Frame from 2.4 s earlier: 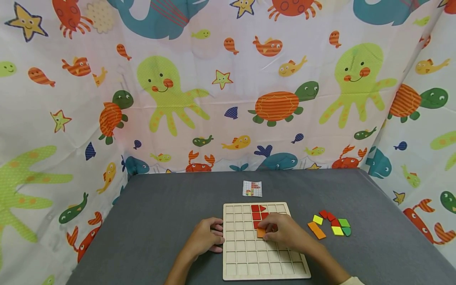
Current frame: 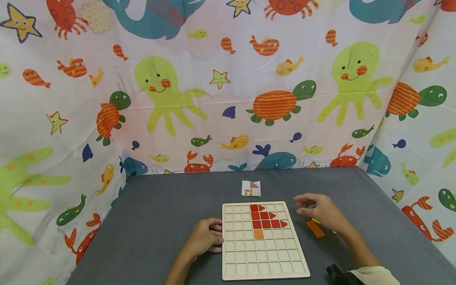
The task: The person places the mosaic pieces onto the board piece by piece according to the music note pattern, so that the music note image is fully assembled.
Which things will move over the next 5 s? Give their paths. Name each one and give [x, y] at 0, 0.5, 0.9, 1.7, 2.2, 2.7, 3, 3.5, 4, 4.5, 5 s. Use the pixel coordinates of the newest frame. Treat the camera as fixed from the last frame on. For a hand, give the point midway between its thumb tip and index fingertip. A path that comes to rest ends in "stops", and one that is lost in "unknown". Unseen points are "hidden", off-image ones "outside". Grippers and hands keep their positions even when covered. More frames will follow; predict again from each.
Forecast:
light green square tile: [343, 221] [343, 221] [343, 221] [343, 221] [345, 222] [345, 222] [346, 222] [329, 221] [298, 222] [284, 226] [271, 230]
right hand: [296, 204] [312, 200] [327, 204] [340, 216] [344, 219] [344, 219] [345, 219] [327, 221] [298, 221] [283, 225] [271, 230]

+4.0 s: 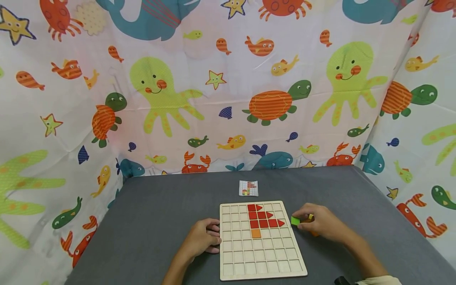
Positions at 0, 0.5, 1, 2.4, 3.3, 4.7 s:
light green square tile: [295, 221] [281, 225] [268, 230] [257, 243] stops
right hand: [295, 220] [280, 224] [268, 229] [257, 242] [263, 234] [305, 217]

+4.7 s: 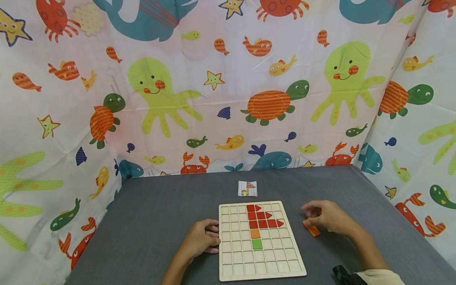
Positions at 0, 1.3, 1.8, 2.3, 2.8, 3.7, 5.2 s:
orange square tile: [309, 225] [303, 224] [289, 227] [273, 238] [262, 251] [259, 255] [259, 256]
right hand: [304, 217] [302, 224] [289, 227] [273, 238] [262, 251] [258, 257] [288, 223]

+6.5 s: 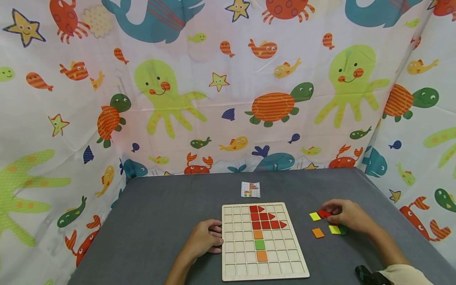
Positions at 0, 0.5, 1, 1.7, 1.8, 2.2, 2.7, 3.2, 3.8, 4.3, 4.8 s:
red quarter-circle tile: [328, 215] [328, 215] [319, 220] [286, 240] [282, 243] [270, 255] [264, 266] stops
right hand: [325, 212] [327, 212] [316, 217] [283, 234] [280, 237] [267, 249] [261, 259] [261, 263] [262, 260] [263, 258] [281, 244]

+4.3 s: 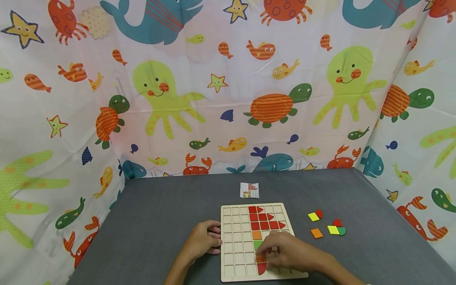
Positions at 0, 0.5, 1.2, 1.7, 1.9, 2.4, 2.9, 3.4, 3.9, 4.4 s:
yellow square tile: [333, 230] [333, 230] [333, 230] [333, 230] [334, 230] [333, 231] [318, 232] [294, 238] [273, 249] [257, 261]
right hand: [262, 258] [280, 244] [315, 230] [329, 228] [331, 228] [331, 230] [317, 233] [291, 238] [271, 249] [257, 262]

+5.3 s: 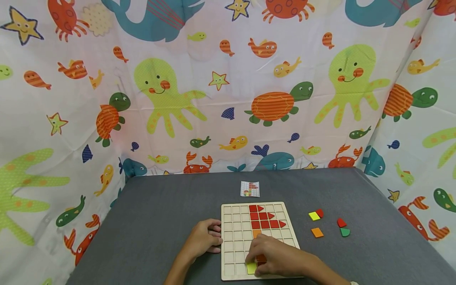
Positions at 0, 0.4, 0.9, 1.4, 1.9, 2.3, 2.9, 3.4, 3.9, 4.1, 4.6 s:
yellow square tile: [314, 215] [314, 215] [314, 215] [314, 215] [314, 215] [314, 215] [315, 217] [307, 221] [286, 226] [278, 232] [263, 244]
right hand: [251, 269] [253, 265] [272, 241] [292, 225] [306, 216] [312, 215] [314, 218] [305, 221] [284, 226] [277, 230] [263, 243]

